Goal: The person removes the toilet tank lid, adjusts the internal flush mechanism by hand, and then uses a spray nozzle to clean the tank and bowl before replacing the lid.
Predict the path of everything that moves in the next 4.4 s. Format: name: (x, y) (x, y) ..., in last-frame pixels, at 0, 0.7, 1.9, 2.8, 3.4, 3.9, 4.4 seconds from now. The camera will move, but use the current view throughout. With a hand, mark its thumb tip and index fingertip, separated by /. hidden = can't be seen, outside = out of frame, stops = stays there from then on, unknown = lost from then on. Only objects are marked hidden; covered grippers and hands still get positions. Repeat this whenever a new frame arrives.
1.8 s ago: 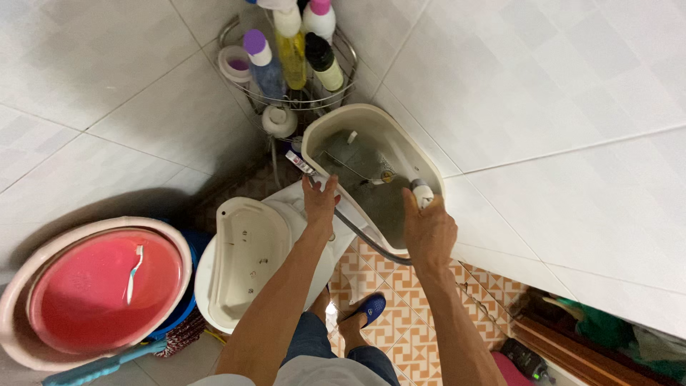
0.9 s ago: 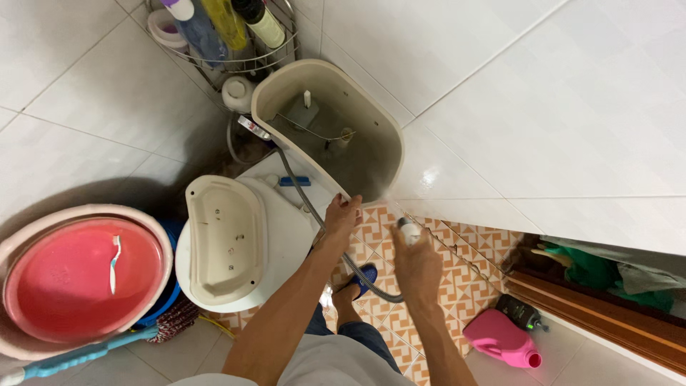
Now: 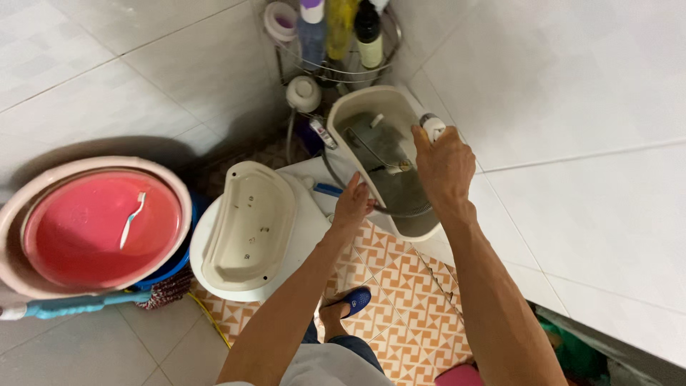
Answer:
white spray nozzle with hose: (433, 128) (380, 212) (423, 231) (336, 99) (330, 76) stops
left hand: (368, 189)/(359, 176) (340, 197)/(337, 191) (374, 191)/(365, 179) (305, 121)/(301, 105) (309, 85)/(303, 82) (281, 188)/(278, 181) (225, 258)/(206, 257)
right hand: (412, 130)/(431, 146) (365, 216)/(386, 223) (412, 229)/(423, 250) (334, 79)/(343, 76) (322, 59)/(327, 89) (301, 102)/(309, 126) (279, 247)/(288, 238)

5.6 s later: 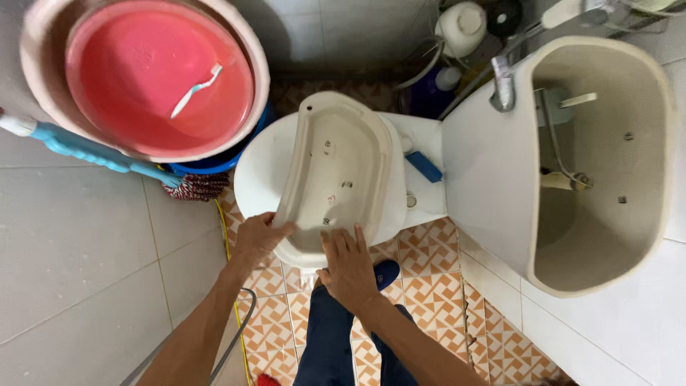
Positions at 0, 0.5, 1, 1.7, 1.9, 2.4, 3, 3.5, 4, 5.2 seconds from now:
white ceramic toilet tank lid: (334, 178) (351, 167) (475, 236) (627, 251) outside outside (612, 210) (593, 180) (568, 181) (538, 182)
left hand: (295, 228)/(284, 225) (280, 136)/(292, 162) (412, 171)/(403, 183) (581, 167)/(510, 146) outside/(673, 73) outside (664, 177)/(557, 178) (643, 136)/(552, 145) (612, 131)/(531, 146) (571, 94)/(521, 90)
right hand: (319, 271)/(326, 232) (363, 229)/(383, 188) (659, 322)/(628, 282) outside outside unknown

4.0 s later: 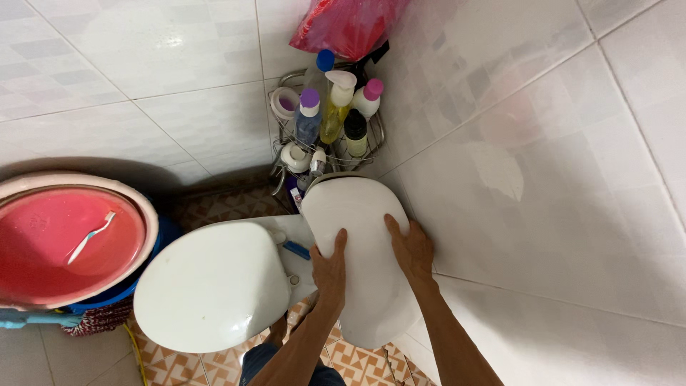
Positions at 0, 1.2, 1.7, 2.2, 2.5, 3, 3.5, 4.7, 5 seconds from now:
left hand: (344, 233)/(323, 244) (316, 214)/(301, 210) (315, 216)/(303, 210) (315, 215)/(315, 226) (318, 214)/(318, 222) (324, 220)/(308, 216) (331, 258)/(322, 255) (310, 261)/(321, 245) (302, 192)/(293, 174)
right hand: (386, 219)/(404, 231) (398, 305)/(390, 319) (394, 308)/(392, 319) (401, 302)/(400, 307) (401, 301)/(399, 310) (400, 300)/(401, 310) (402, 307)/(397, 314) (375, 326)/(369, 338) (395, 344)/(406, 345)

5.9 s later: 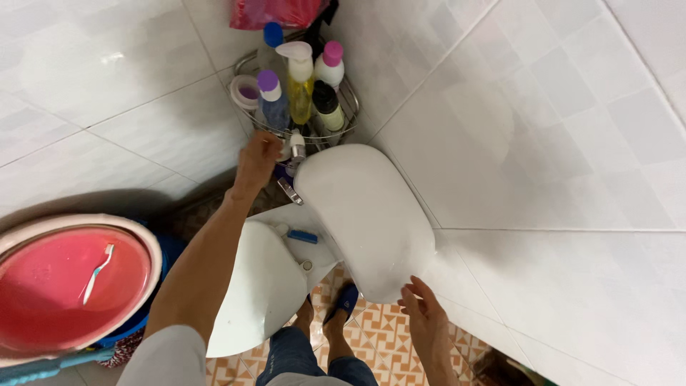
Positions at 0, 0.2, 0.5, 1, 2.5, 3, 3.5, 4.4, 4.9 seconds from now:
white spray nozzle with hose: (297, 145) (297, 145) (294, 133) (289, 135) outside outside outside outside outside
left hand: (276, 144)/(276, 140) (294, 158)/(288, 140) (293, 149)/(287, 142) (295, 148)/(286, 143) outside outside outside outside outside
right hand: (407, 293)/(413, 280) (396, 286)/(402, 273) (397, 285)/(404, 274) (401, 278)/(403, 275) outside outside outside outside outside

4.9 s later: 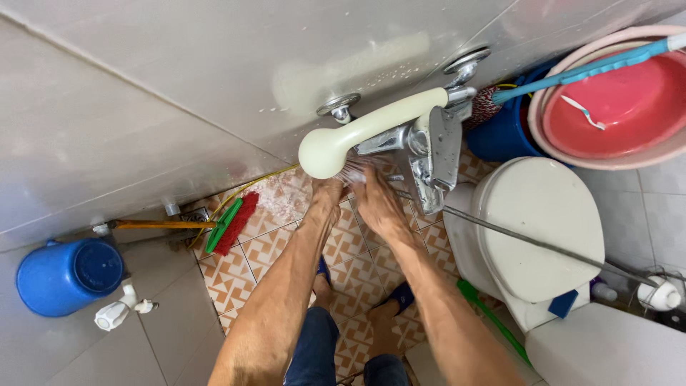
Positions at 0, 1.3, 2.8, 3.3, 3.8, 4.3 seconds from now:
white spray nozzle with hose: (343, 182) (356, 168) (442, 269) (542, 367) outside (580, 369)
left hand: (348, 172)/(344, 167) (358, 151)/(347, 144) (382, 200)/(377, 187) (399, 191)/(389, 207) (435, 273)/(420, 279) (500, 278)/(470, 274)
right hand: (360, 185)/(363, 168) (370, 178)/(379, 158) (423, 275)/(430, 268) (523, 352)/(511, 352) (517, 385)/outside (574, 365)/(566, 376)

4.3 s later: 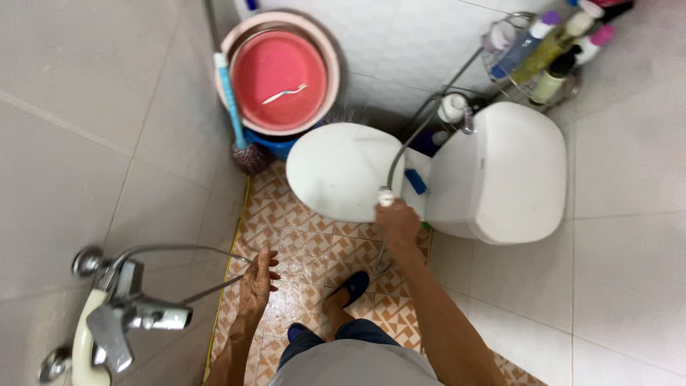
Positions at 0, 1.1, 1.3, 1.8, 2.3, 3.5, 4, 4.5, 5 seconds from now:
white spray nozzle with hose: (386, 198) (419, 236) (414, 221) (422, 225) (422, 225) (403, 87) (402, 85) (366, 110) (345, 119)
small blue scrub brush: (415, 181) (415, 181) (415, 181) (410, 174) (404, 179) (374, 96) (370, 99) (324, 99) (278, 73)
left hand: (264, 251)/(276, 254) (361, 164)/(359, 162) (405, 173)/(409, 158) (416, 181)/(411, 165) (412, 182)/(402, 178) (373, 78)/(377, 89) (369, 82)/(372, 95) (330, 90)/(320, 90) (341, 115)/(344, 121)
right hand: (378, 204)/(391, 209) (408, 231)/(407, 251) (405, 214)/(405, 234) (415, 213)/(416, 230) (412, 217)/(415, 233) (389, 84)/(388, 101) (385, 82)/(386, 100) (355, 109)/(359, 128) (335, 115)/(343, 132)

